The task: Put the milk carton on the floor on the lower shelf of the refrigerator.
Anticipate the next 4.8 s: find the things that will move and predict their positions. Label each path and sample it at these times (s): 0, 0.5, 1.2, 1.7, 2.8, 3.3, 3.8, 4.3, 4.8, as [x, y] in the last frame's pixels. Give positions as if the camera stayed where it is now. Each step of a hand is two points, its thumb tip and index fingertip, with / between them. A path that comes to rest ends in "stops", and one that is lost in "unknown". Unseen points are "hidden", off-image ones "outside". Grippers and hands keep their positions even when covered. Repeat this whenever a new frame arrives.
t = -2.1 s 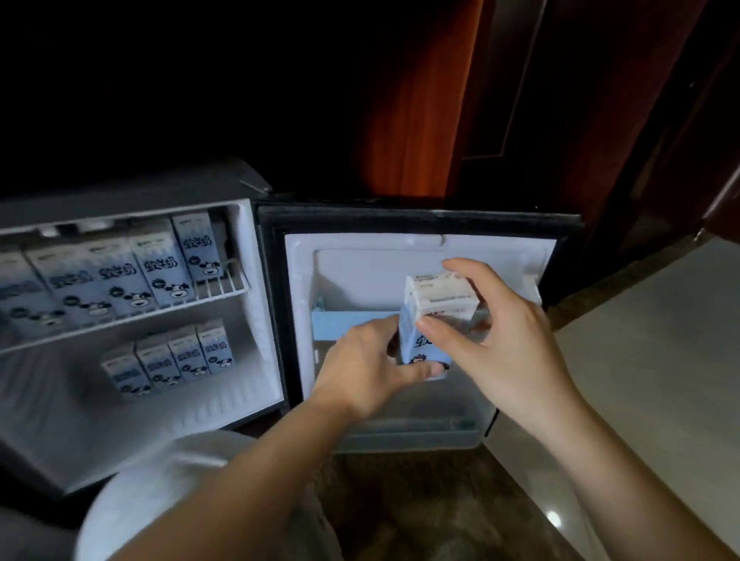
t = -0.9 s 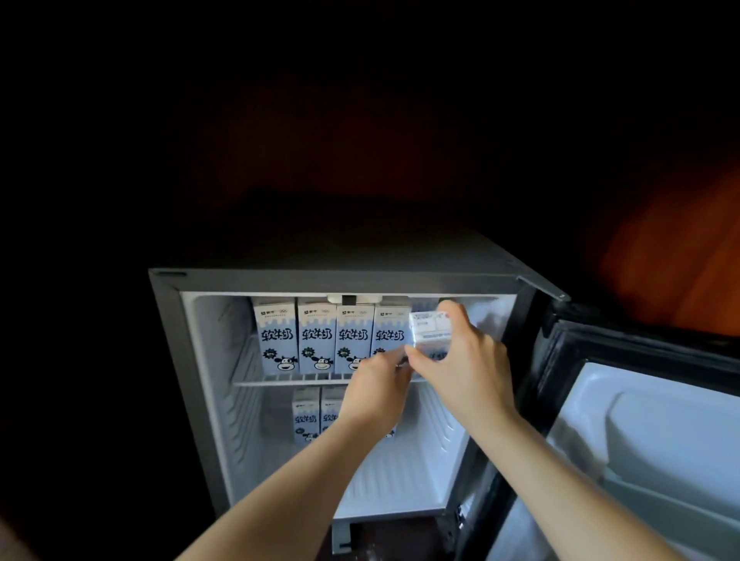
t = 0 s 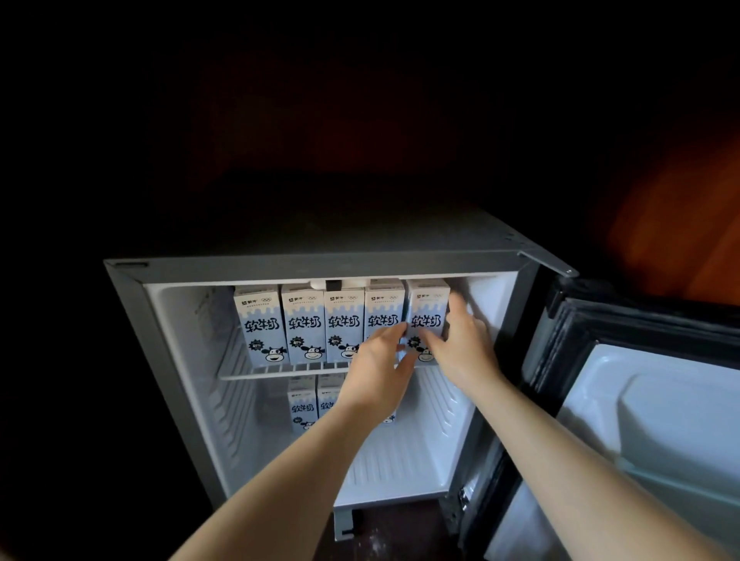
left hand: [410, 343]/[409, 319] [404, 347]/[403, 327] [407, 356]/[405, 333] [456, 397]/[451, 394] outside outside outside outside outside
right hand: [419, 331]/[433, 306] [425, 343]/[428, 340] [424, 342]/[435, 349] [477, 382]/[486, 388] outside outside outside outside outside

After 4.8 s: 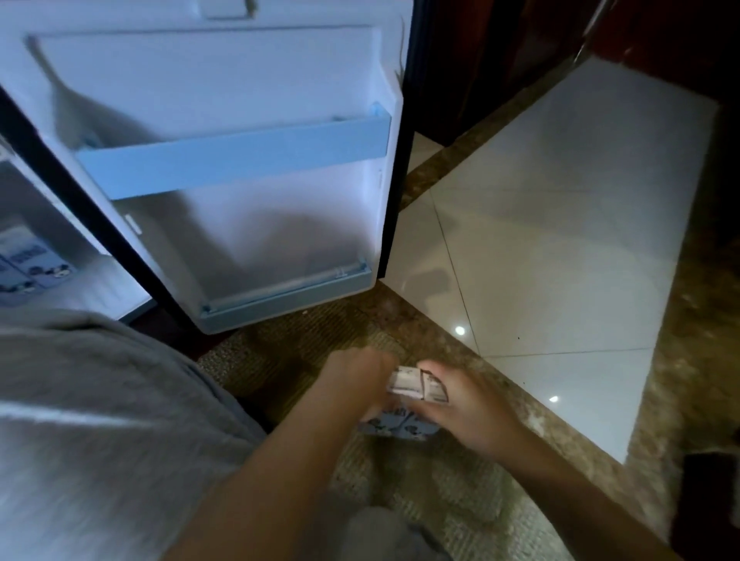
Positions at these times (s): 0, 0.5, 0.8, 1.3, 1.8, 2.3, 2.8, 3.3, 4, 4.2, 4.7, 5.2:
blue and white milk carton: [391, 401] [271, 301] outside outside outside outside outside outside outside outside outside outside
blue and white milk carton: [427, 406] [294, 310] outside outside outside outside outside outside outside outside outside outside
left hand: [400, 390]/[395, 367] [278, 294]/[262, 259] outside outside outside outside outside outside outside outside outside outside
right hand: [401, 398]/[404, 373] [301, 311]/[300, 269] [23, 161]/[6, 69] outside outside outside outside outside outside outside outside outside

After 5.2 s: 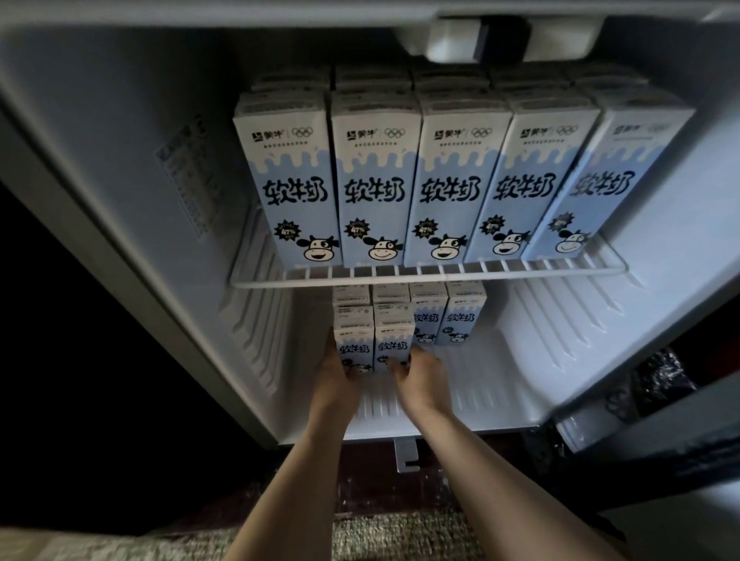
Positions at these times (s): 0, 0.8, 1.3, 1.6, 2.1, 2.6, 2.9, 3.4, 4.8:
left hand: [353, 368]/[343, 326] [357, 380]/[354, 376] [553, 388]/[480, 356] unknown
right hand: [392, 353]/[396, 347] [419, 371]/[439, 384] [723, 380]/[722, 361] unknown

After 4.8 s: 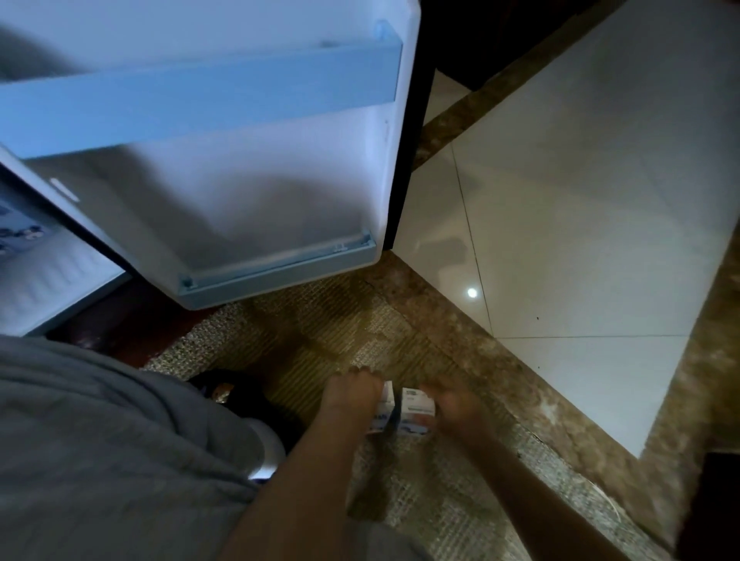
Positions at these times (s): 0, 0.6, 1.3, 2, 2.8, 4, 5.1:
blue and white milk carton: [380, 407] [324, 320] hidden outside outside outside outside
blue and white milk carton: [415, 412] [356, 339] hidden outside outside outside [4, 228]
left hand: [367, 407]/[377, 374] [338, 292]/[341, 261] unknown
right hand: [414, 426]/[421, 399] [371, 308]/[366, 269] unknown

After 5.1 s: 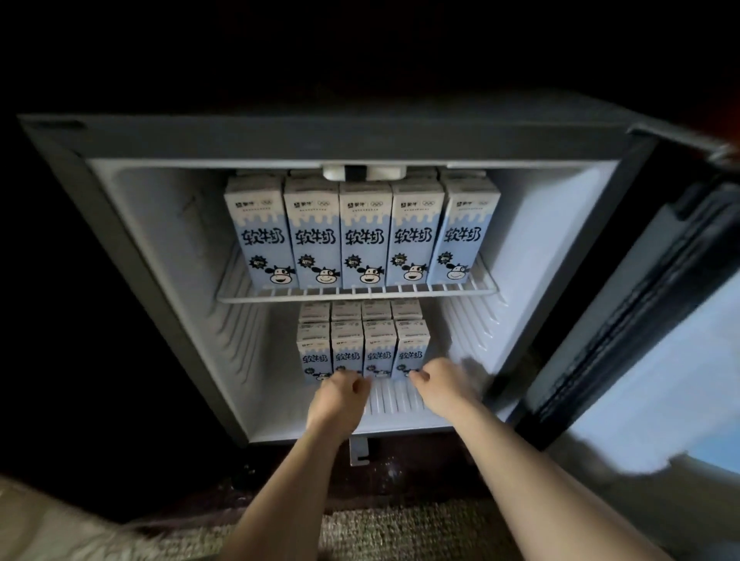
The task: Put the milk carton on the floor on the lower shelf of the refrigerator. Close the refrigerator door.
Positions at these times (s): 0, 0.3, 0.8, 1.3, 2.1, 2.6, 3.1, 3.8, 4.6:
mini fridge door: [671, 393] [671, 393] [671, 393] [671, 393] [639, 412] [592, 445] [412, 388] [364, 356] [387, 381]
left hand: [369, 375]/[362, 400] [377, 400]/[369, 418] [475, 402]/[428, 418] outside outside unknown
right hand: [412, 368]/[421, 387] [416, 383]/[441, 398] [578, 420]/[603, 438] outside outside unknown

